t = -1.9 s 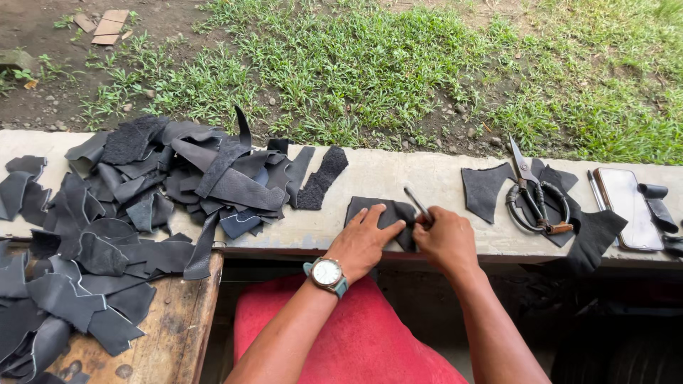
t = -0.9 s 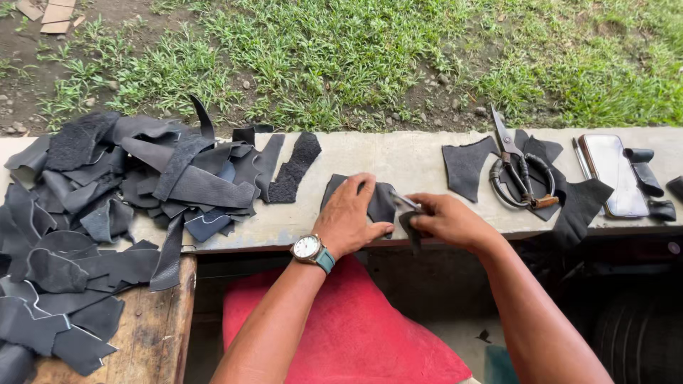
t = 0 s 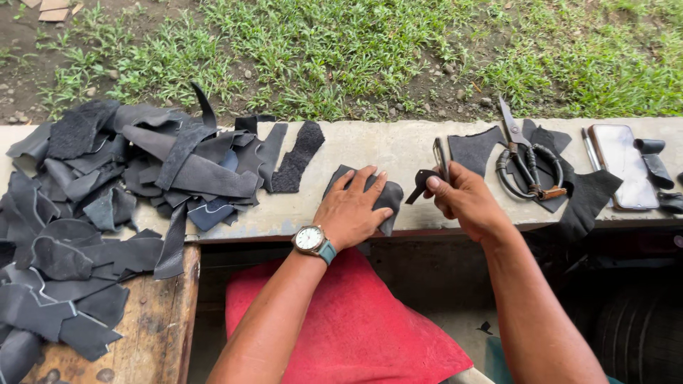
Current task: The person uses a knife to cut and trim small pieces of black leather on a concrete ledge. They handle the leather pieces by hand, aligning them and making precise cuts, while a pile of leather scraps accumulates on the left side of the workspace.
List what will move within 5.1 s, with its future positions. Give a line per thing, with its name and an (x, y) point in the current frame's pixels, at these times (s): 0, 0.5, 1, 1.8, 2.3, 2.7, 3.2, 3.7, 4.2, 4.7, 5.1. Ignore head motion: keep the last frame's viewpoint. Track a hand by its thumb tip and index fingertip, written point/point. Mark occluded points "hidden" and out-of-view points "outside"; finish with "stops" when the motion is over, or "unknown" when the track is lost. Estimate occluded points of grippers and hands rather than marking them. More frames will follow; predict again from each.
silver pen-like tool: (442, 162) (428, 187) (391, 247) (399, 244) (559, 208) (415, 175) (394, 188) (399, 183) (391, 174) (394, 171) (396, 183)
black leather piece with curved notch: (368, 192) (366, 196) (383, 196) (383, 198) (351, 184) (364, 190) (363, 185) (365, 184) stops
small dark key-shaped template: (423, 182) (387, 204) (380, 204) (387, 200) (393, 193) (389, 202) (387, 193) (389, 192) (390, 200) (390, 199) (392, 189)
left hand: (388, 214)/(383, 176) (386, 208)/(381, 187) (373, 191)/(370, 185) (386, 191)/(374, 184) (382, 200)/(383, 201) (398, 220)/(406, 210) (415, 199)/(408, 202) (413, 212)/(415, 198) (404, 221)/(419, 209) (403, 221)/(418, 216) (409, 220)/(423, 198)
right hand: (429, 182)/(427, 183) (401, 213)/(422, 190) (399, 244)/(388, 227) (399, 246)/(395, 222) (529, 197)/(517, 191) (402, 199)/(400, 191) (384, 208)/(388, 206) (388, 206)/(387, 199) (389, 195)/(389, 190) (389, 188)/(388, 185) (389, 208)/(392, 204)

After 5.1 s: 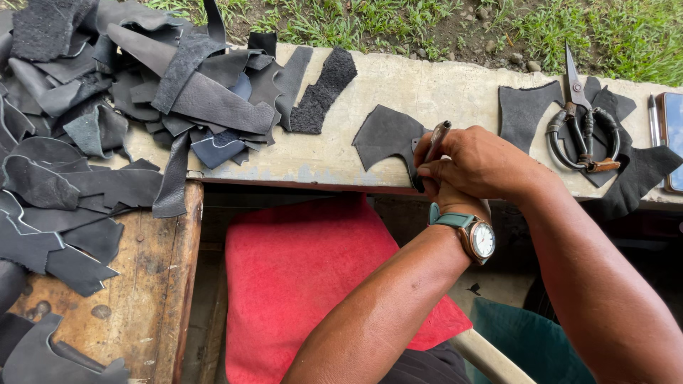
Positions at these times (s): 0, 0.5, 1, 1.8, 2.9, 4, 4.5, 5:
silver pen-like tool: (435, 143) (434, 116) (459, 112) (448, 110) (462, 137) (454, 162) (444, 170) (451, 169)
left hand: (431, 187)/(449, 165) (452, 190)/(451, 178) (426, 189)/(427, 171) (427, 187)/(428, 180) (415, 178)/(423, 154) (412, 169)/(422, 150) (411, 168)/(422, 148) (412, 174)/(422, 151)
right hand: (424, 171)/(425, 166) (417, 140)/(418, 133) (437, 135)/(440, 127) (428, 133)/(430, 125) (442, 151)/(446, 149) (435, 177)/(435, 172) (429, 183)/(427, 176) (435, 183)/(435, 174)

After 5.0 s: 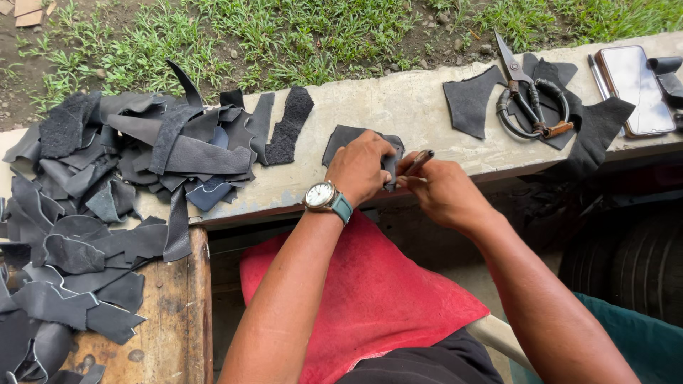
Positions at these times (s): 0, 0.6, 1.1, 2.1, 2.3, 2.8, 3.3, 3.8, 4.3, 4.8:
silver pen-like tool: (417, 164) (401, 127) (394, 131) (412, 132) (413, 132) (420, 175) (377, 196) (387, 198) (364, 193) (381, 209)
black leather piece with curved notch: (352, 145) (353, 150) (351, 151) (357, 153) (357, 153) (367, 158) (369, 154) (362, 164) (355, 152) (365, 163)
small dark key-shaped template: (393, 156) (376, 161) (375, 158) (384, 160) (385, 160) (360, 155) (352, 153) (340, 159) (346, 153) (352, 153)
left hand: (387, 176)/(391, 154) (382, 181)/(395, 158) (383, 181)/(393, 160) (383, 181)/(388, 155) (384, 182)/(388, 154) (352, 153)/(342, 145) (349, 156)/(344, 149) (335, 155)/(332, 143) (343, 149)/(335, 139) (349, 149)/(343, 137)
right hand: (406, 180)/(404, 172) (387, 142)/(389, 138) (382, 146)/(383, 142) (400, 143)/(403, 140) (400, 145)/(404, 142) (418, 183)/(417, 174) (375, 205)/(374, 173) (396, 202)/(378, 178) (377, 197)/(363, 176) (378, 200)/(370, 180)

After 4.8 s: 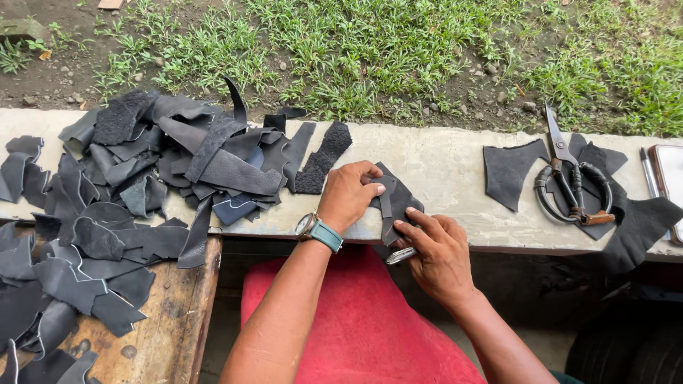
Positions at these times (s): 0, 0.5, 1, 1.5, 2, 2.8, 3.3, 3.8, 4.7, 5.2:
silver pen-like tool: (403, 255) (404, 255) (404, 256) (404, 254) (404, 253) (449, 133) (440, 251) (457, 221) (453, 206) (448, 206)
black leather piece with curved notch: (396, 205) (397, 205) (399, 206) (400, 206) (399, 205) (381, 185) (394, 201) (405, 204) stops
small dark key-shaped template: (384, 191) (386, 191) (386, 192) (388, 191) (387, 190) (391, 183) (388, 194) (329, 185) (324, 214) (376, 203)
left hand: (382, 187)/(378, 174) (383, 186)/(379, 172) (385, 185)/(380, 174) (386, 197)/(385, 186) (386, 196)/(385, 187) (413, 204)/(411, 187) (390, 213)/(381, 181) (323, 189)/(326, 180) (320, 215)/(314, 202) (369, 203)/(365, 188)
right hand: (401, 244)/(398, 224) (401, 243)/(399, 224) (400, 243)/(400, 224) (400, 243)/(400, 224) (401, 243)/(400, 223) (423, 146)/(426, 140) (408, 240)/(423, 213) (437, 228)/(440, 210) (434, 215)/(438, 190) (430, 214)/(429, 190)

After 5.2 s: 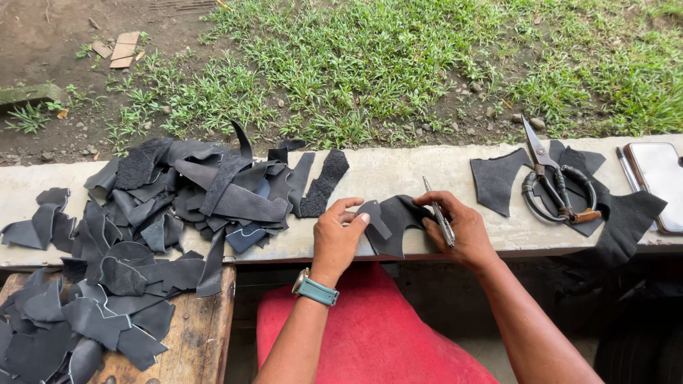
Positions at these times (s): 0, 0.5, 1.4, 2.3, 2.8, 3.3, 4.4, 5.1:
silver pen-like tool: (440, 213) (443, 210) (428, 235) (403, 280) (416, 280) (436, 255) (432, 234) (431, 255)
black leather piece with curved notch: (397, 219) (397, 222) (400, 205) (396, 232) (391, 236) (388, 225) stops
small dark key-shaped template: (372, 215) (387, 212) (330, 214) (404, 221) (406, 219) (399, 214) stops
left hand: (365, 216)/(361, 203) (382, 209)/(385, 195) (319, 214)/(315, 208) (398, 213)/(396, 206) (401, 208)/(396, 202) (393, 230)/(372, 193) (395, 222)/(397, 217) (397, 230)/(397, 215)
right hand: (424, 222)/(420, 199) (427, 221)/(427, 199) (428, 256)/(415, 221) (404, 274)/(392, 266) (407, 265)/(403, 251) (419, 245)/(409, 230) (413, 241)/(416, 223) (408, 251)/(418, 240)

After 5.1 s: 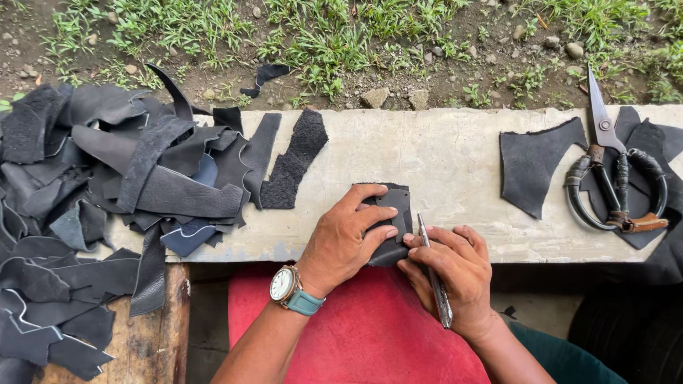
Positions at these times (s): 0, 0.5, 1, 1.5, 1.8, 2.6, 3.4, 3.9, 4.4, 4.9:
silver pen-like tool: (433, 271) (433, 269) (537, 320) (455, 176) (424, 199) (417, 198) (413, 179) (404, 178) (409, 163) (420, 164)
black leather piece with curved notch: (384, 226) (388, 226) (384, 223) (397, 189) (404, 191) (403, 189) (402, 197) (401, 195) (397, 199) (373, 223)
small dark key-shaped template: (397, 208) (396, 208) (403, 204) (411, 174) (419, 177) (415, 173) (411, 181) (412, 179) (407, 183) (386, 204)
left hand: (392, 233)/(393, 212) (378, 221)/(393, 211) (435, 257)/(422, 228) (428, 215)/(432, 191) (431, 215)/(439, 187) (435, 217)/(454, 183) (424, 220)/(442, 207) (425, 217)/(447, 200) (420, 215)/(436, 197) (425, 252)/(412, 221)
right hand: (404, 260)/(418, 252) (405, 259)/(415, 252) (513, 291)/(522, 279) (421, 196)/(421, 183) (404, 226)/(408, 214) (400, 222)/(404, 210) (396, 203)/(402, 196) (382, 199)/(392, 189) (388, 190)/(395, 182) (394, 189)/(406, 181)

